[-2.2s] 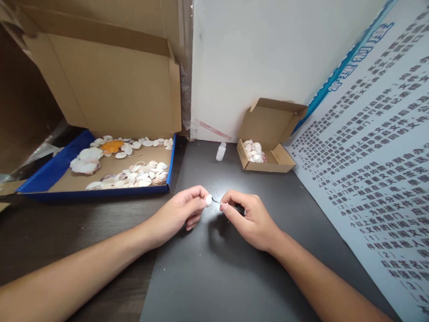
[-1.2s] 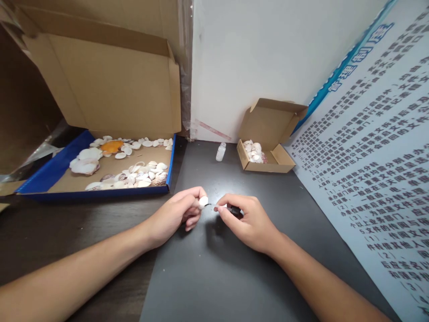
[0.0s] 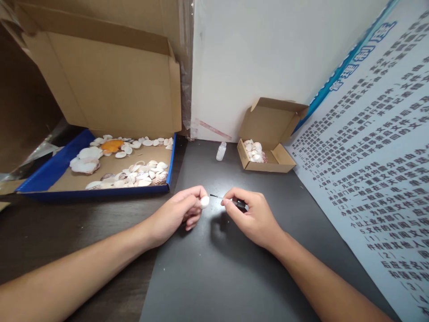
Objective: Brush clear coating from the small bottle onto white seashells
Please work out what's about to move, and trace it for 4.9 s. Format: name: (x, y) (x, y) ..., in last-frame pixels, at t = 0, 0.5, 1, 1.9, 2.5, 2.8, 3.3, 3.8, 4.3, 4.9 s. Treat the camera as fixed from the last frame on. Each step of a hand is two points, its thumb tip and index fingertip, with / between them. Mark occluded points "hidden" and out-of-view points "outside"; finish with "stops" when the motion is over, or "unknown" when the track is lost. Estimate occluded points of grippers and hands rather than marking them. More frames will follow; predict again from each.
left hand: (206, 202)/(202, 206) (207, 203)/(202, 206) (208, 203)/(203, 206) (208, 201)/(203, 206) (212, 201)/(206, 206) (212, 202)/(206, 207) (215, 202)/(207, 206) (214, 200)/(207, 208) (212, 196)/(206, 206) (208, 200)/(204, 202)
right hand: (225, 203)/(225, 211) (224, 205)/(224, 213) (224, 203)/(225, 212) (227, 204)/(224, 207) (227, 202)/(226, 205) (225, 204)/(223, 207) (231, 199)/(229, 203) (228, 200)/(227, 203) (228, 200)/(228, 203) (228, 203)/(227, 207)

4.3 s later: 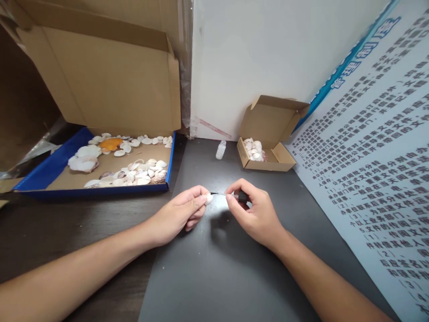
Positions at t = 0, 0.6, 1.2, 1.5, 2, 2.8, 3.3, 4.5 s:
small white seashell: (209, 198) (204, 195) (205, 192) (205, 191) (206, 191) (207, 190) stops
small black-handled brush: (231, 195) (229, 198) (225, 202) stops
left hand: (211, 195)/(205, 205) (207, 199)/(203, 201) (207, 194)/(200, 199) (207, 193)/(199, 198) (207, 193)/(199, 199) (210, 193)/(202, 199) stops
right hand: (227, 198)/(228, 202) (227, 202)/(227, 206) (223, 203)/(224, 211) (223, 202)/(225, 208) (222, 205)/(224, 211) stops

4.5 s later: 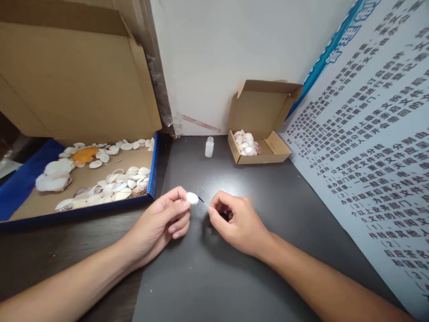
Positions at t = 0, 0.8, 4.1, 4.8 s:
small white seashell: (192, 198) (202, 211) (204, 214) (205, 211)
small black-handled brush: (214, 210) (222, 205) (221, 207) (219, 203)
left hand: (193, 201)/(187, 208) (205, 210)/(199, 221) unknown
right hand: (210, 214)/(213, 221) (201, 219)/(202, 210) (204, 223)/(203, 215) (206, 223)/(204, 213)

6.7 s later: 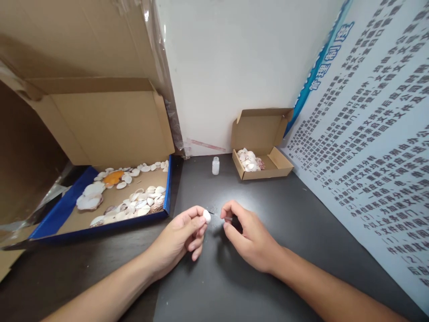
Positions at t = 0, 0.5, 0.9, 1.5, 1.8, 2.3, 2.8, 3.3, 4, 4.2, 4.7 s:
small black-handled brush: (225, 217) (222, 222) (226, 225) (228, 219) (228, 218) (225, 228) (229, 221) (229, 220) (222, 230) (228, 219) (223, 230)
left hand: (209, 216)/(207, 223) (211, 220)/(207, 224) (211, 221)/(207, 225) (211, 222)/(207, 227) (211, 222)/(208, 228) (208, 222)/(204, 230) (211, 226)/(205, 232) (209, 227)/(202, 230) stops
right hand: (227, 226)/(224, 224) (228, 230)/(223, 228) (231, 230)/(225, 232) (232, 225)/(228, 229) (233, 225)/(226, 225) (232, 231)/(225, 234) (233, 228)/(231, 236) (234, 229)/(232, 240) (228, 234)/(227, 246) (230, 229)/(230, 241) (228, 231)/(230, 242)

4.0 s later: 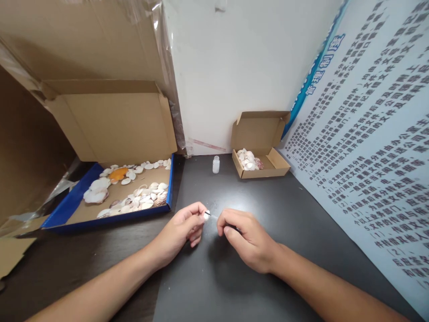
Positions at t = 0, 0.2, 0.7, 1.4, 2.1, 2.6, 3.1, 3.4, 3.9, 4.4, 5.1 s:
small white seashell: (206, 215) (206, 214) (206, 215) (204, 215) (204, 214) (204, 213) (204, 208) stops
small black-handled brush: (222, 221) (227, 211) (223, 221) (223, 219) (222, 222) (219, 225) (220, 221) (221, 220) (217, 221) (220, 223) (216, 225)
left hand: (210, 215)/(204, 220) (210, 215)/(204, 220) (209, 216)/(203, 220) (210, 217)/(203, 221) (207, 218)/(203, 220) (207, 215)/(203, 218) (207, 211)/(203, 214) (208, 209)/(202, 216) (206, 206)/(199, 214) stops
right hand: (227, 225)/(226, 235) (229, 220)/(228, 231) (227, 223)/(229, 232) (226, 230)/(227, 239) (225, 232)/(224, 238) (226, 237)/(223, 241) (225, 235)/(222, 239) (225, 235)/(220, 237) (227, 241)/(219, 243) (226, 246)/(220, 246) (226, 247)/(217, 248)

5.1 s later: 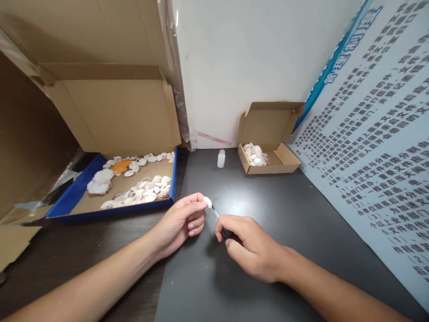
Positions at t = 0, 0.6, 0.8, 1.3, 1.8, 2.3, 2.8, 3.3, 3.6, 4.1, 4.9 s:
small black-handled brush: (221, 222) (239, 191) (227, 195) (221, 195) (223, 194) (220, 196) (225, 194) (228, 203) (229, 204) (228, 203) (224, 209)
right hand: (231, 245)/(223, 245) (238, 196)/(231, 202) (232, 185)/(234, 199) (219, 184)/(236, 199) (223, 183)/(235, 197) (221, 188)/(234, 200) (221, 193)/(234, 204) (227, 200)/(240, 213) (226, 204)/(240, 216) (228, 202)/(240, 215) (224, 209)/(236, 222)

